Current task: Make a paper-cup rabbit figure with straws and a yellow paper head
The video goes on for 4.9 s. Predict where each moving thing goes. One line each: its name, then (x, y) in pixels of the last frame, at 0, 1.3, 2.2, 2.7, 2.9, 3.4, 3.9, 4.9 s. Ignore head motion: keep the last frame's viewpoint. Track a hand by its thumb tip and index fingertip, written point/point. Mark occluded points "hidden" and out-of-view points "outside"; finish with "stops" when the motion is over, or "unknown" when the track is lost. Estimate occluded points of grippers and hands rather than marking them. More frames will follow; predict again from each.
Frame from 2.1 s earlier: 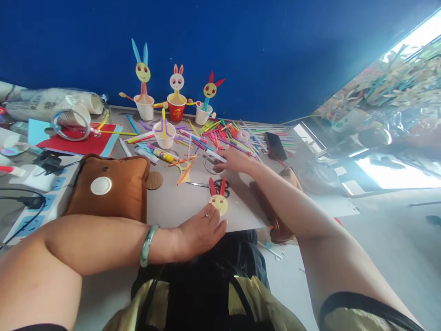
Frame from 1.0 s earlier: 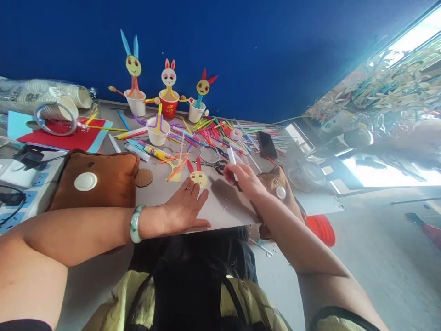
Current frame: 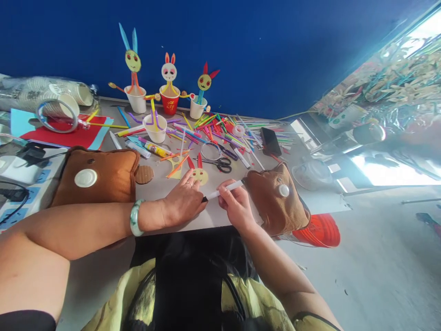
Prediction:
white marker pen: (225, 189) (226, 175) (217, 175) stops
black marker cap: (205, 200) (205, 209) stops
left hand: (207, 200)/(195, 197) (205, 210)/(196, 198) stops
right hand: (220, 185)/(220, 192) (215, 172)/(214, 172) (209, 174)/(209, 174) stops

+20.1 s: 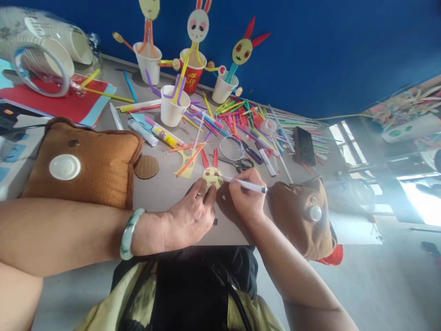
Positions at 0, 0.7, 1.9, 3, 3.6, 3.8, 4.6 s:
white marker pen: (245, 184) (245, 183) (256, 184) (237, 184) stops
right hand: (235, 180)/(236, 184) (235, 180)/(237, 184) (249, 177)/(248, 182) (227, 179)/(229, 182) stops

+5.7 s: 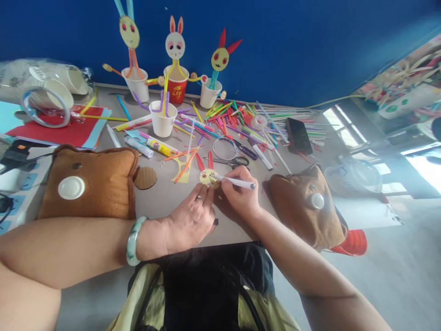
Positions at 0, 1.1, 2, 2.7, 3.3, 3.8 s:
white marker pen: (235, 181) (232, 182) (232, 182) (233, 182) (235, 181) (260, 178)
right hand: (225, 178)/(227, 182) (221, 179)/(224, 182) (222, 179)/(224, 182) (223, 179)/(226, 182) (225, 179)/(228, 182) (249, 172)/(252, 174)

